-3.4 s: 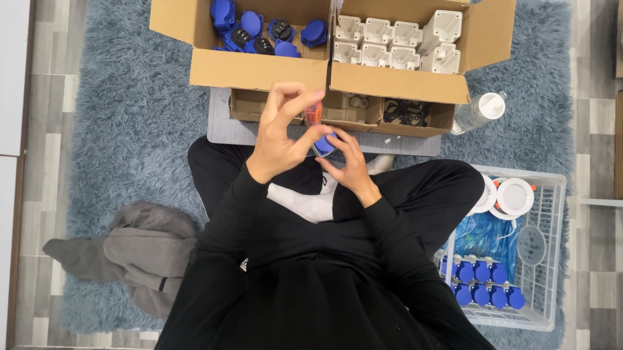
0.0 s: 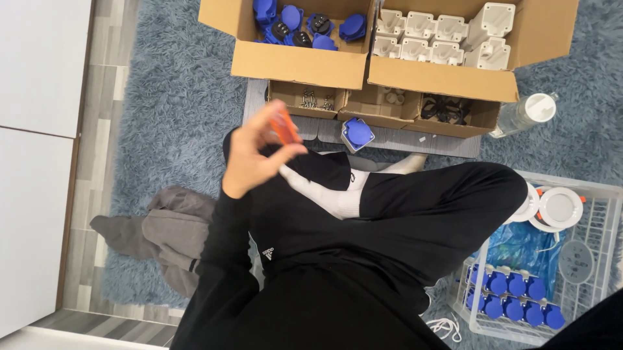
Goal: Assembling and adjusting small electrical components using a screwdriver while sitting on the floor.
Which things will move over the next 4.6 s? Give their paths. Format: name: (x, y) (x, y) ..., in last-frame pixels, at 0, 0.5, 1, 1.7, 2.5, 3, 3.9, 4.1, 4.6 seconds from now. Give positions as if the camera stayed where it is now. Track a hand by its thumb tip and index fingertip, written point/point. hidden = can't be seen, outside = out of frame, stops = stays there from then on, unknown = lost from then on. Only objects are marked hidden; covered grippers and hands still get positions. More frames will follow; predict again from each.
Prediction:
orange-handled screwdriver: (285, 131) (249, 84) (288, 81) (281, 89) (254, 131) (258, 136) (261, 139) (261, 139) (255, 139)
small metal screw: hidden hidden hidden hidden (333, 142) (333, 152) (337, 156) (336, 155) hidden
left hand: (306, 152)/(281, 99) (266, 87)/(208, 73) (303, 85)/(270, 71) (296, 91)/(259, 72) (252, 124)/(174, 112) (260, 132)/(183, 115) (261, 136)/(191, 118) (262, 138)/(192, 121) (255, 135)/(180, 123)

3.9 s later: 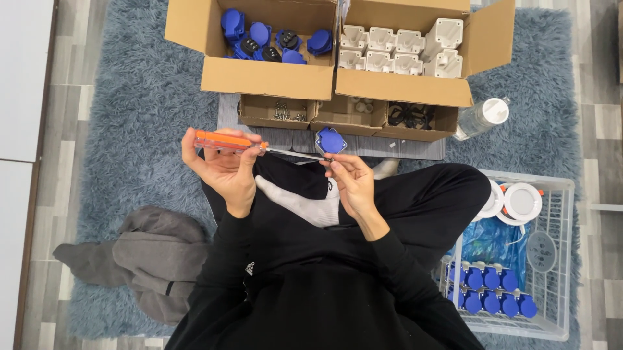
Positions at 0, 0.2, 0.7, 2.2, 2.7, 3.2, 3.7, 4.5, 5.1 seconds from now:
orange-handled screwdriver: (257, 146) (257, 146) (251, 145) (317, 127) (322, 127) (325, 131) (324, 130) (326, 135) (325, 135)
left hand: (257, 143)/(187, 127) (258, 145)/(188, 130) (251, 142)/(176, 133) (334, 142)/(320, 107) (315, 123)/(336, 103) (324, 127)/(341, 110) (335, 134)/(338, 105) (327, 131)/(346, 114) (336, 139)/(340, 116)
right hand: (335, 163)/(334, 155) (334, 163)/(334, 157) (330, 170)/(337, 145) stops

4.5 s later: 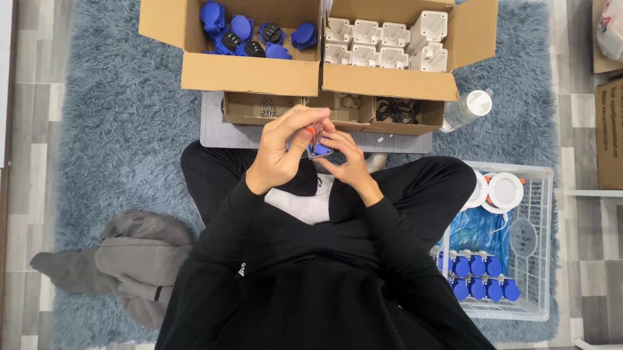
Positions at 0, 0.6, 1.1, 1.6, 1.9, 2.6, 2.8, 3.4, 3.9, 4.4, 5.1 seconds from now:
left hand: (314, 130)/(333, 112) (324, 138)/(327, 114) (313, 136)/(325, 114) (309, 133)/(330, 120) (316, 138)/(329, 117) (318, 144)/(323, 113) (306, 132)/(322, 112) (325, 142)/(325, 113) (324, 140)/(319, 110) (324, 137)/(321, 109) (310, 128)/(320, 101)

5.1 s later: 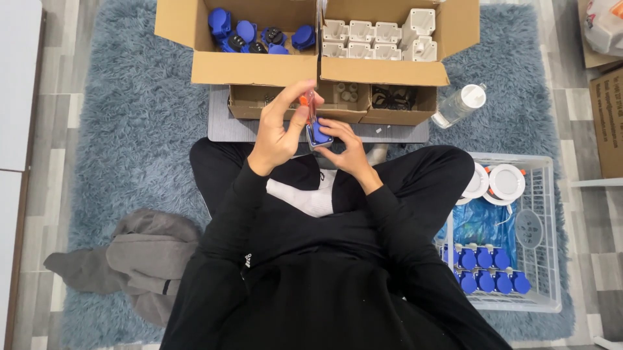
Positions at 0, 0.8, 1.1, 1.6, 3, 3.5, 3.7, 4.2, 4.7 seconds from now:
orange-handled screwdriver: (309, 110) (309, 128) (318, 216) (327, 235) (325, 228) stops
white socket box with blue lid: (320, 135) (319, 132) (320, 129) (318, 125) (324, 204) (327, 212) stops
left hand: (309, 107)/(316, 82) (318, 135)/(312, 92) (333, 235)/(344, 207) (342, 248)/(350, 232) (317, 222)/(319, 189) (316, 218)/(320, 188) (318, 220)/(317, 190) (319, 225)/(321, 191) (324, 233)/(322, 190)
right hand: (313, 147)/(318, 128) (316, 145)/(317, 123) (310, 142)/(318, 123) (303, 135)/(325, 110) (337, 201)/(333, 181) (327, 223)/(334, 196) (323, 227)/(332, 193) (324, 223)/(328, 200) (328, 221)/(338, 190)

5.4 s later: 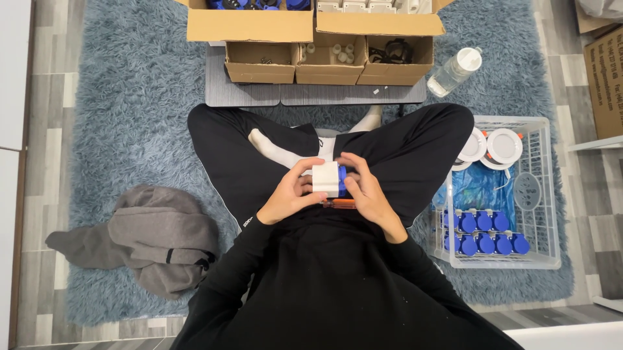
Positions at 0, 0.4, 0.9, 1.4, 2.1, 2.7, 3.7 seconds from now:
left hand: (328, 198)/(326, 161) (329, 201)/(324, 157) (324, 190)/(325, 164) (329, 195)/(327, 160) (330, 201)/(329, 166) (323, 191)/(324, 169) (328, 204)/(331, 193)
right hand: (347, 177)/(344, 156) (331, 191)/(340, 162) (327, 198)/(333, 161) (332, 192)/(338, 162) (335, 184)/(334, 161) (333, 199)/(334, 167) unknown

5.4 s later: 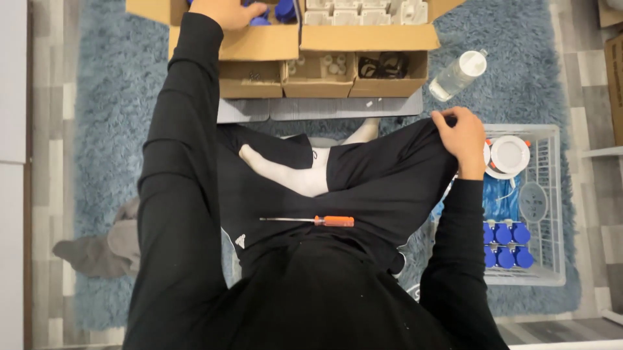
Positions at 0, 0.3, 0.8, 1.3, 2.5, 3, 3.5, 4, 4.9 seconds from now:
blue socket cover with black terminal block: (285, 11) (285, 11) outside outside (306, 118) (308, 117) (310, 115) (309, 115) (308, 110)
right hand: (434, 114)/(443, 116) (428, 111)/(435, 113) (432, 109)/(439, 114) (432, 107)/(440, 113) (357, 68)/(376, 78) (352, 67)/(375, 75) (354, 65)/(372, 70) (354, 68)/(370, 71) (382, 71)/(378, 62)

